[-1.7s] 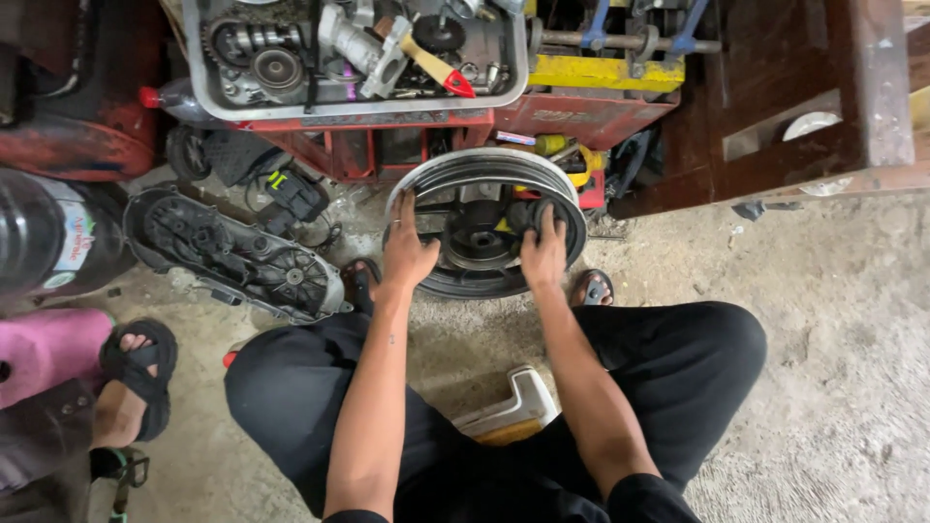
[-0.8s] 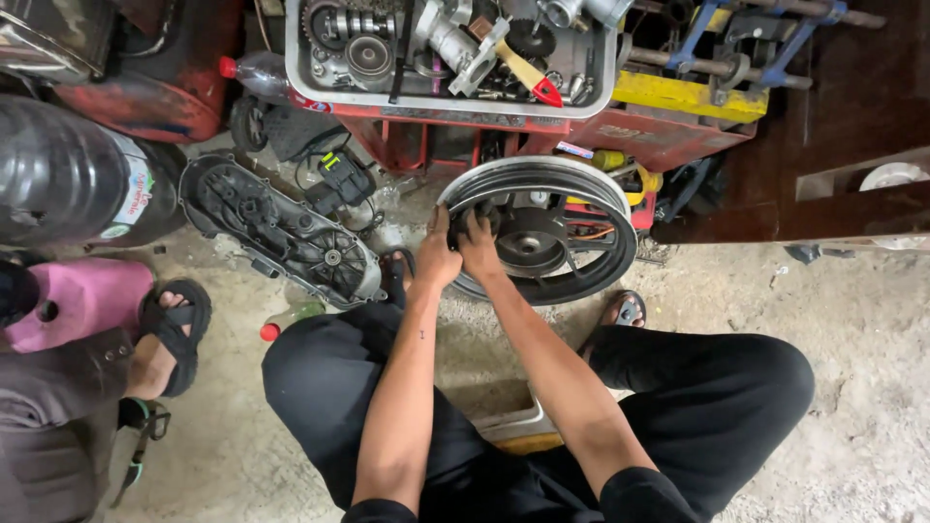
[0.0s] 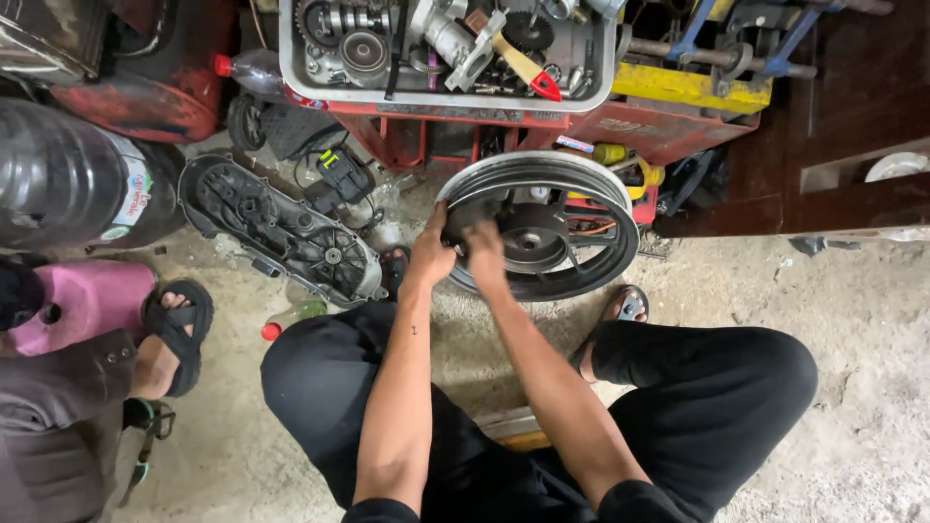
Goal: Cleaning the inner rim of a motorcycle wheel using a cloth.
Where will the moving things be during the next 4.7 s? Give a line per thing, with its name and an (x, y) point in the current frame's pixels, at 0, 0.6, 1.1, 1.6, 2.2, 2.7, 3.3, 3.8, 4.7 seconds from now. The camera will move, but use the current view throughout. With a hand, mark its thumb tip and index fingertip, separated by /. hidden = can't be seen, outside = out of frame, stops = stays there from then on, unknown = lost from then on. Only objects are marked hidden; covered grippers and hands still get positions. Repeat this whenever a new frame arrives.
dark cloth with yellow patch: (469, 218) (480, 218) (463, 223) (478, 246) (477, 267) (485, 223) (523, 234) (597, 259) (626, 283)
left hand: (453, 246)/(445, 201) (450, 244)/(450, 200) (447, 250)/(447, 205) (447, 245)/(447, 202) (452, 242)/(447, 199) (449, 239)/(442, 198) (455, 244)/(453, 237) (437, 244)/(419, 234) (421, 238)/(414, 234)
right hand: (470, 238)/(463, 229) (501, 210)/(505, 198) (467, 225)/(466, 223) (491, 243)/(500, 238) (488, 283)/(486, 271) (496, 236)/(492, 232) (523, 258)/(522, 252) (604, 226)/(621, 224) (612, 241)/(626, 236)

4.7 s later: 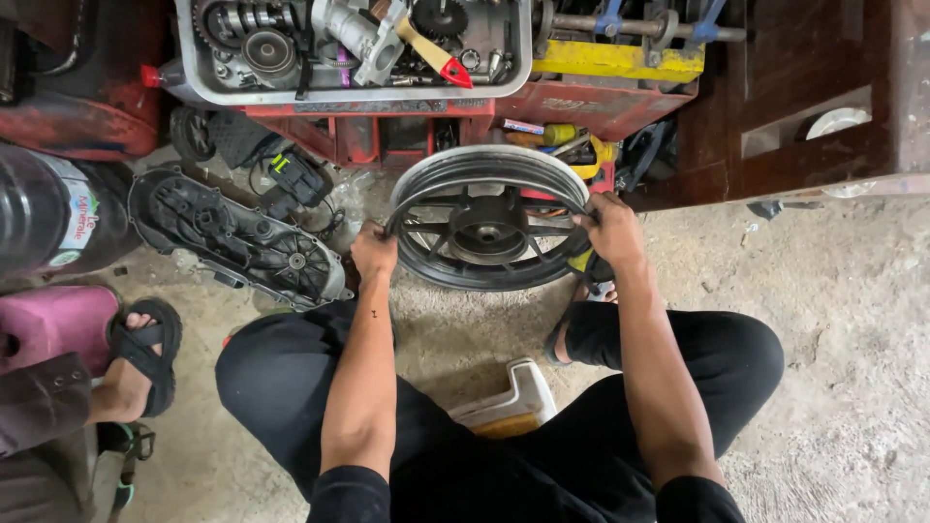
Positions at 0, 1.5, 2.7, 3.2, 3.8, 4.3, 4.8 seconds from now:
dark cloth with yellow patch: (591, 261) (551, 308) (556, 293) (556, 298) (561, 296) (535, 244) (554, 212)
left hand: (390, 235)/(384, 232) (446, 189)/(445, 187) (458, 173)/(457, 174) (431, 188)/(430, 164) (453, 206)/(459, 163) (458, 209)/(468, 160) (457, 218)/(451, 168)
right hand: (574, 221)/(587, 215) (557, 265)/(564, 268) (560, 248)/(566, 254) (558, 251)/(565, 254) (559, 257)/(571, 261) (554, 234)/(557, 226) (592, 191)/(579, 187)

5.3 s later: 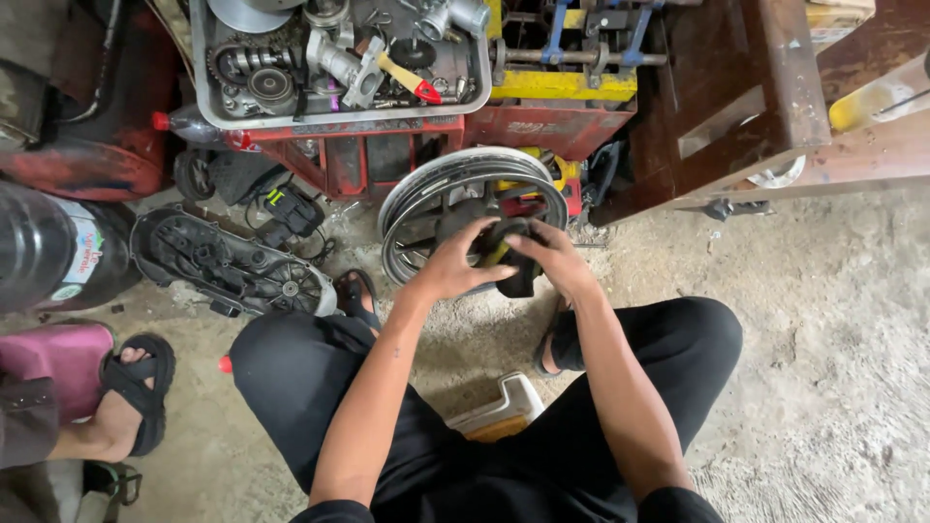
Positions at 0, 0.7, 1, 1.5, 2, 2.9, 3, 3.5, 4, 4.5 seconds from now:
dark cloth with yellow patch: (509, 256) (488, 252) (488, 254) (509, 295) (495, 282) (529, 226) (522, 218) (530, 227) (523, 216) (537, 272)
left hand: (509, 272)/(498, 220) (467, 230)/(451, 219) (442, 225)/(436, 219) (484, 295)/(475, 279) (493, 283)/(484, 273) (441, 252)/(403, 209) stops
right hand: (510, 245)/(510, 226) (540, 260)/(536, 241) (529, 263)/(533, 253) (507, 293)/(502, 263) (500, 291)/(502, 256) (552, 220)/(555, 221) (546, 214)/(552, 211) (541, 232)/(556, 225) (537, 211)/(553, 214) (560, 254)/(563, 263)

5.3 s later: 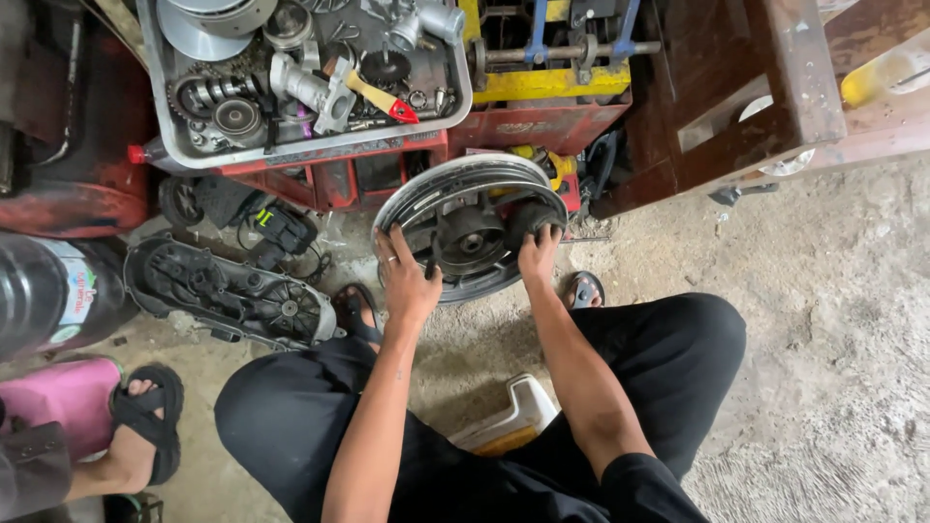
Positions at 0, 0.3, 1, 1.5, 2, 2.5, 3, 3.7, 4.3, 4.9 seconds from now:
dark cloth with yellow patch: (533, 224) (533, 238) (463, 223) (460, 219) (522, 207) (501, 207) (520, 207) (540, 233) (452, 223) (441, 243)
left hand: (436, 268)/(392, 225) (437, 268)/(392, 226) (437, 270)/(394, 225) (438, 271)/(396, 222) (440, 271)/(396, 223) (440, 274)/(398, 222) (440, 273)/(397, 225) (434, 269)/(391, 225) (420, 268)/(396, 224) (398, 240)/(394, 227)
right hand: (528, 234)/(537, 219) (544, 237)/(548, 233) (471, 220)/(475, 207) (463, 220)/(462, 209) (526, 208)/(529, 198) (496, 222)/(502, 199) (515, 219)/(522, 198) (548, 228)/(559, 216) (446, 236)/(449, 213) (457, 233)/(463, 221)

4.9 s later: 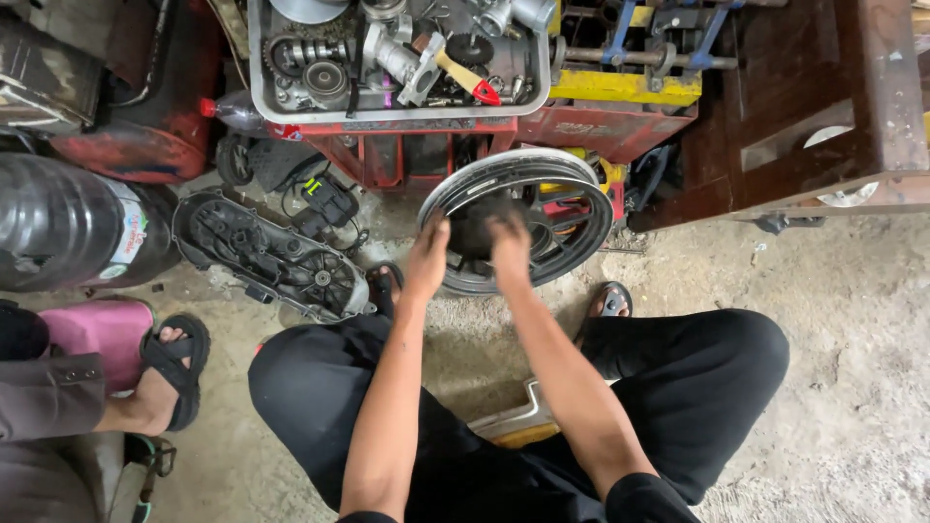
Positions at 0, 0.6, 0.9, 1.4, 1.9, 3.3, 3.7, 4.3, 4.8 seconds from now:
dark cloth with yellow patch: (484, 228) (532, 218) (552, 224) (548, 220) (501, 217) (530, 222) (556, 205) (575, 226) (556, 201)
left hand: (447, 218)/(441, 205) (476, 245)/(442, 207) (473, 244)/(440, 203) (472, 249)/(438, 205) (469, 253)/(437, 205) (471, 256)/(437, 203) (472, 253)/(439, 202) stops
right hand: (502, 220)/(509, 209) (530, 239)/(531, 216) (548, 239)/(554, 218) (541, 222)/(547, 214) (483, 234)/(484, 215) (538, 241)/(536, 216) (557, 227)/(560, 191) (593, 224)/(596, 220) (552, 218)/(562, 193)

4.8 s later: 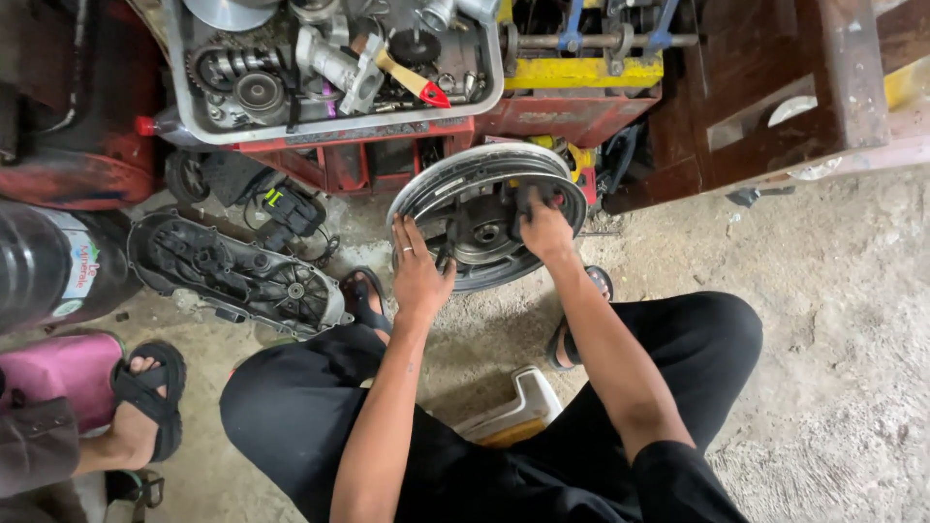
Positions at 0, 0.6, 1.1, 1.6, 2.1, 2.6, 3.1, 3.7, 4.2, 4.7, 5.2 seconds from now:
dark cloth with yellow patch: (527, 202) (542, 208) (537, 206) (546, 209) (510, 206) (509, 207) (525, 215) (508, 219) (467, 229) (465, 228) (454, 226)
right hand: (525, 219)/(533, 193) (539, 231)/(550, 196) (535, 233)/(543, 196) (542, 235)/(555, 200) (509, 220)/(518, 197) (514, 227)/(506, 194) (532, 215)/(536, 205) (516, 222)/(524, 211) (474, 230)/(471, 227) (455, 233)/(468, 219) (456, 221)/(471, 201)

